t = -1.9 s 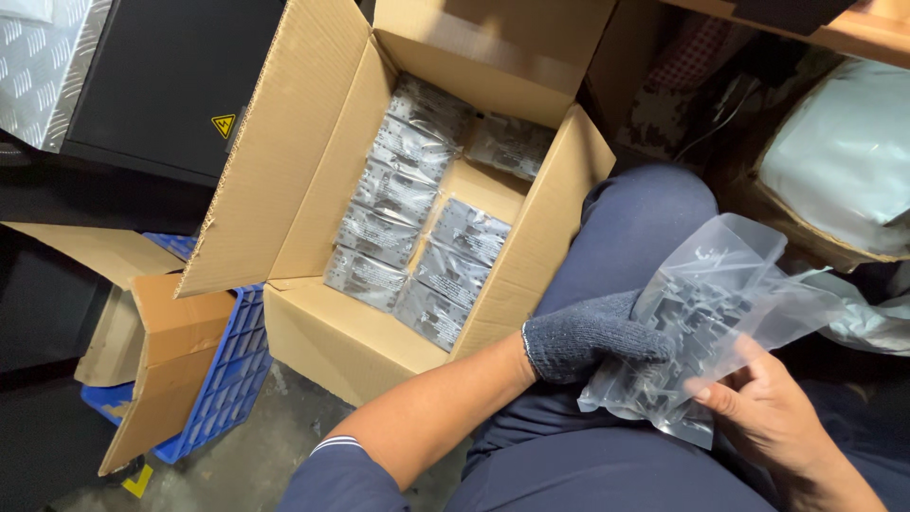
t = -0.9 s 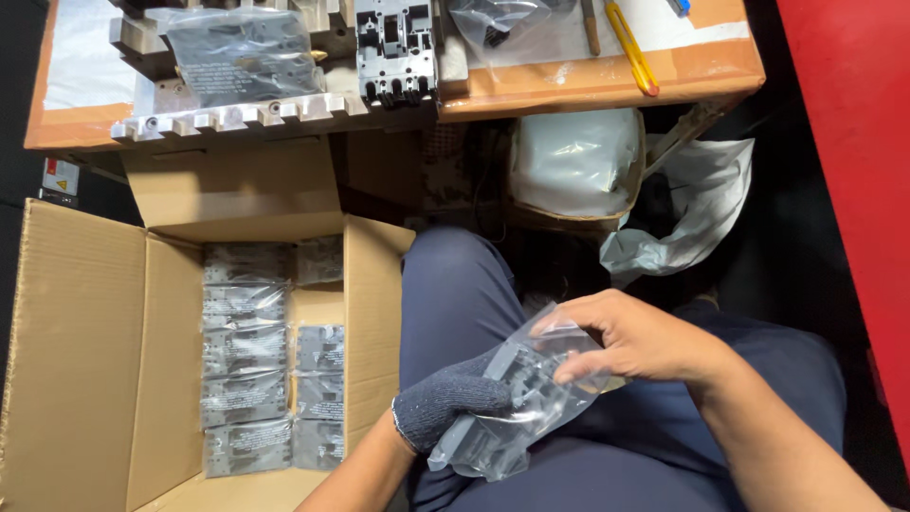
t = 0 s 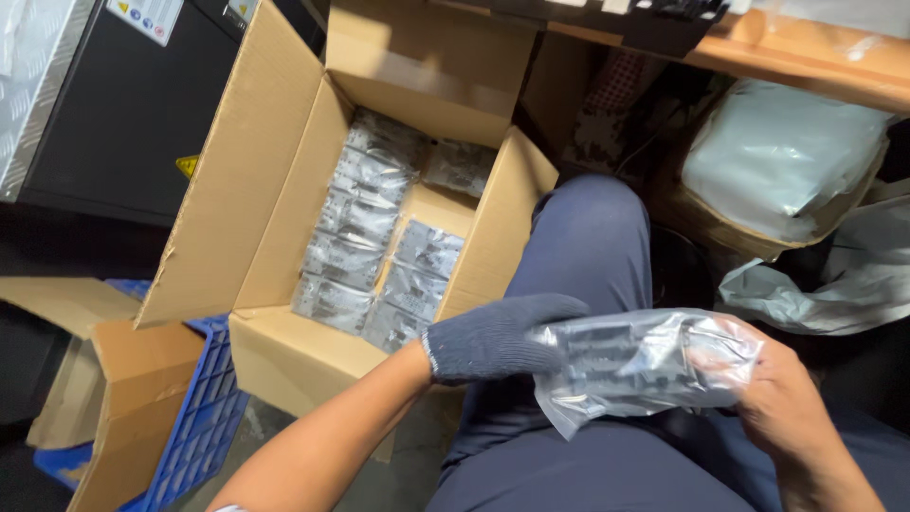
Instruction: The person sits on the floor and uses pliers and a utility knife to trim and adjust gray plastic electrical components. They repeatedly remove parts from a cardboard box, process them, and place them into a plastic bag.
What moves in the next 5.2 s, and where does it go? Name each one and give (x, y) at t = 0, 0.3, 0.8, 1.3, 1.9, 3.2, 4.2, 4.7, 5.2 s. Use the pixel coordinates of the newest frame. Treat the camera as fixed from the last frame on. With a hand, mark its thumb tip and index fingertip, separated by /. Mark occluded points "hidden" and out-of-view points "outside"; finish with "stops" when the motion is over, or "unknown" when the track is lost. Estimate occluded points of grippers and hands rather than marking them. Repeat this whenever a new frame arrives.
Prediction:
gray plastic breaker housing: (637, 358) (615, 350) (629, 365) (595, 366) (568, 346) (583, 281) (587, 286) stops
clear plastic bag: (643, 363) (603, 354) (537, 342) (545, 341) (626, 378) (622, 331) stops
blue-handled cutting pliers: outside outside outside outside outside (586, 363) (574, 375) (575, 373) (578, 366)
left hand: (559, 365)/(583, 312) (535, 330)/(563, 290) (505, 325)/(513, 283) (614, 283)/(627, 286) (575, 302)/(634, 347) (560, 242)/(621, 242) (566, 248)/(631, 259) stops
right hand: (690, 356)/(676, 328) (692, 358)/(693, 344) (690, 361)/(659, 333) (642, 348)/(612, 326) (840, 178)/(867, 156) (595, 396)/(603, 326) (587, 396)/(592, 330) (586, 395)/(589, 331) (584, 385)/(586, 329)

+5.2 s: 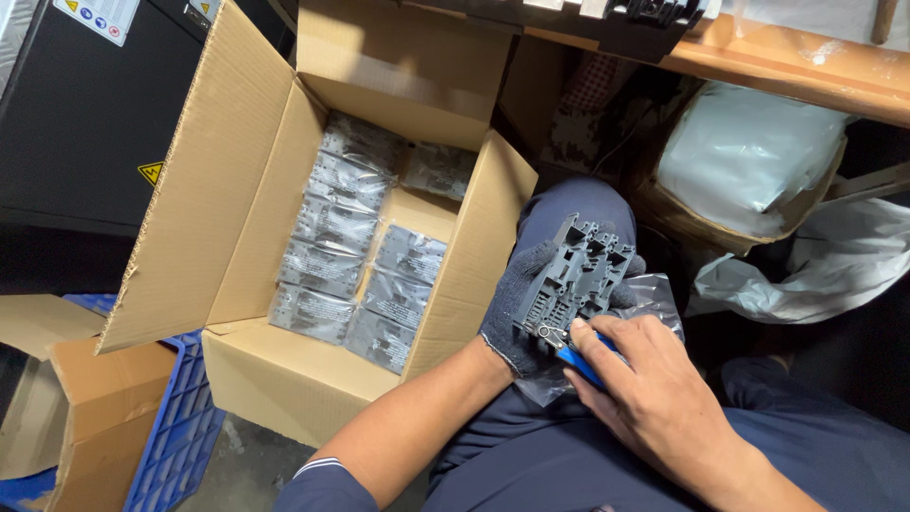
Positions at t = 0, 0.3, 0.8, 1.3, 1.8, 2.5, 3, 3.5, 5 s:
gray plastic breaker housing: (574, 282) (573, 284) (569, 283) (561, 292) (559, 306) (741, 323) (647, 346) (593, 356) (581, 309)
clear plastic bag: (611, 327) (608, 326) (599, 348) (603, 346) (605, 348) (573, 360) (566, 356) (533, 374) (583, 289)
blue-handled cutting pliers: (577, 356) (582, 354) (668, 326) outside outside stops
left hand: (552, 246)/(615, 248) (557, 243)/(618, 260) (544, 235)/(629, 260) (548, 250)/(633, 253) (551, 280)/(620, 268) (595, 342)/(625, 323) (593, 337)/(616, 316) (522, 295)/(509, 239) (511, 308)/(502, 285)
right hand: (574, 379)/(576, 323) (581, 381)/(585, 328) (646, 349)/(670, 296) outside (699, 304)/(686, 284) (802, 332)/(794, 313) (728, 349)/(714, 336) (672, 356)/(671, 329) (682, 336)/(674, 317)

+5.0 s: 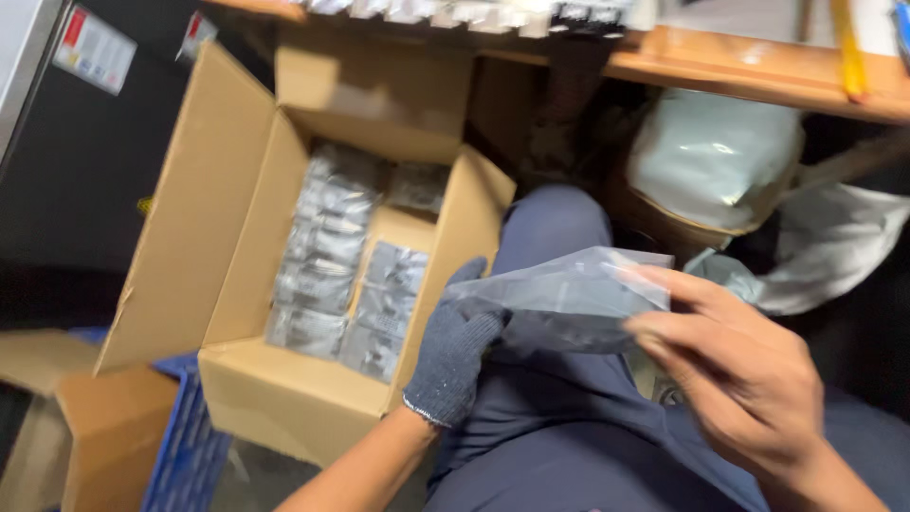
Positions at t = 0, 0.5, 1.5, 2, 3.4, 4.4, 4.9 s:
gray plastic breaker housing: (566, 316) (573, 368) (667, 287) (399, 161) (430, 232) stops
clear plastic bag: (566, 296) (572, 361) (670, 275) (402, 160) (430, 232) stops
gray plastic breaker housing: (418, 188) (418, 188) (418, 188) (418, 188) (444, 188) (607, 322) (633, 324)
clear plastic bag: (418, 188) (418, 188) (418, 188) (418, 188) (444, 188) (613, 307) (639, 307)
left hand: (496, 320)/(488, 297) (584, 415)/(571, 297) (647, 292)/(644, 234) (400, 170)/(399, 136) (428, 160)/(421, 166) (583, 333)/(572, 283) (590, 337)/(594, 300)
right hand: (646, 339)/(638, 321) (609, 392)/(611, 369) (661, 314)/(657, 263) (614, 311)/(609, 273) (641, 353)/(638, 320) (646, 345)/(618, 312) (652, 344)/(634, 313)

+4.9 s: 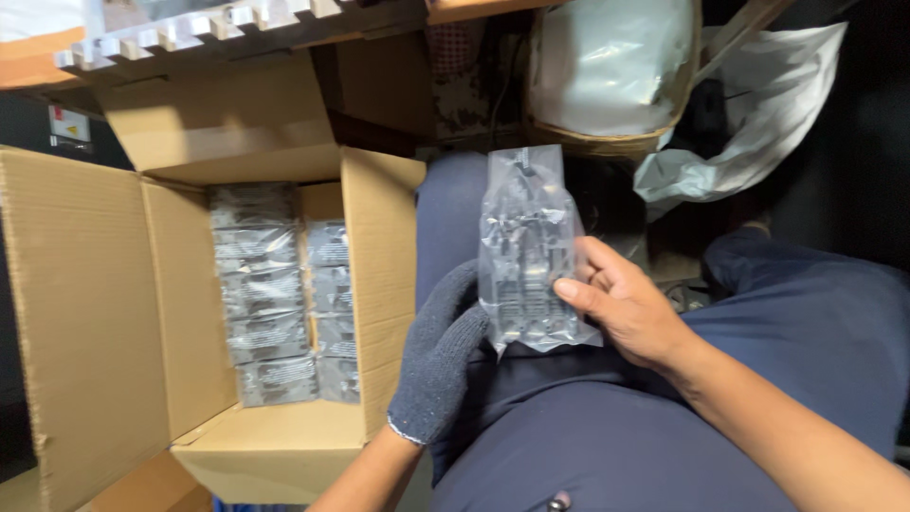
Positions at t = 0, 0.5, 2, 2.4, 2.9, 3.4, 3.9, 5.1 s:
gray plastic breaker housing: (530, 273) (537, 256) (531, 329) (615, 296) (599, 318) (590, 305) (633, 297) (661, 302)
clear plastic bag: (530, 253) (540, 235) (534, 307) (612, 302) (592, 327) (565, 327) (560, 366) (584, 368)
left hand: (482, 309)/(483, 264) (496, 320)/(469, 272) (508, 277)/(549, 272) (584, 258)/(613, 261) (567, 282)/(594, 298) (509, 293)/(563, 287) (621, 342)/(670, 276) (611, 272)/(651, 274)
right hand: (559, 283)/(540, 253) (562, 282)/(557, 251) (681, 205)/(661, 181) (665, 262)/(632, 237) (649, 275)/(625, 251) (663, 258)/(625, 230) (654, 278)/(626, 245) (663, 262)/(637, 246)

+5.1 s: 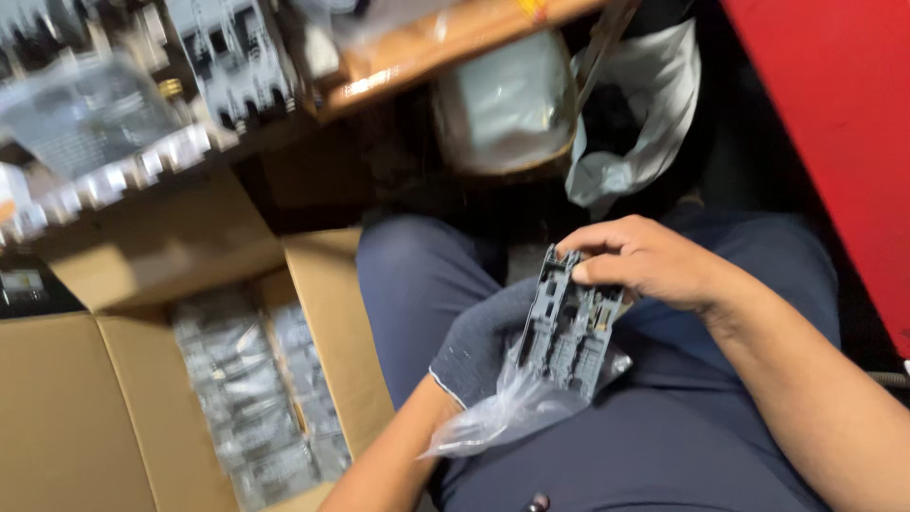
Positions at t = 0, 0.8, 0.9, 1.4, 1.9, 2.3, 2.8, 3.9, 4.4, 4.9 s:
blue-handled cutting pliers: outside outside outside (581, 77) (509, 361) (516, 362) (512, 365) (543, 298) (595, 202) outside
gray plastic breaker housing: (572, 321) (528, 318) (497, 306) (445, 291) (481, 284) (488, 282) (499, 285) (488, 290) (494, 291) (481, 301)
clear plastic bag: (515, 407) (505, 407) (484, 407) (462, 400) (486, 412) (491, 408) (497, 410) (482, 411) (488, 407) (470, 416)
left hand: (530, 302)/(568, 291) (490, 304)/(552, 306) (449, 297)/(522, 288) (393, 292)/(483, 277) (449, 280)/(503, 274) (456, 279)/(507, 274) (466, 281)/(515, 278) (454, 283)/(501, 270) (459, 286)/(514, 272) (444, 292)/(503, 277)
right hand: (581, 274)/(558, 264) (556, 202)/(546, 184) (576, 24)/outside (624, 16)/(589, 37) (520, 383)/(492, 315) (533, 383)/(506, 321) (529, 390)/(500, 327) (549, 325)/(539, 272) (590, 229)/(601, 174) outside

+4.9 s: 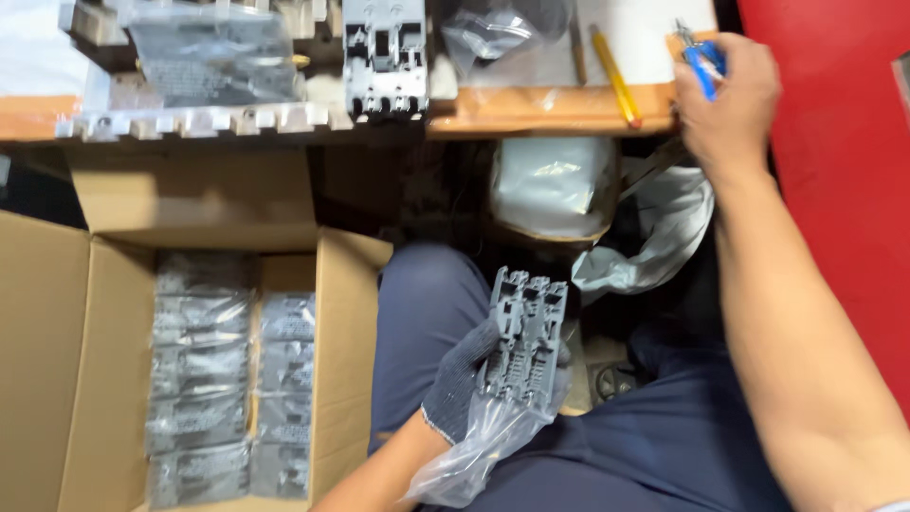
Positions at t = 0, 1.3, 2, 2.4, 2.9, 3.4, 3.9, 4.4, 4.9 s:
gray plastic breaker housing: (523, 338) (526, 385) (556, 364) (581, 318) (565, 354) (539, 379) (520, 407) (497, 434) (451, 408)
clear plastic bag: (481, 444) (457, 478) (451, 427) (469, 424) (472, 436) (479, 432) (469, 469) (446, 500) (424, 488)
left hand: (492, 318)/(550, 323) (464, 444)/(425, 339) (417, 433)/(417, 384) (445, 421)/(447, 391) (457, 404)/(460, 377) (462, 393)/(465, 373) (437, 392)/(470, 397) (449, 426)/(478, 412) (425, 392)/(462, 367)
right hand: (694, 82)/(716, 54) (555, 352)/(531, 332) (588, 356)/(578, 309) (611, 328)/(621, 272) (586, 354)/(595, 300) (559, 367)/(557, 317) (554, 375)/(537, 342) (521, 429)/(510, 374) (495, 446)/(492, 385)

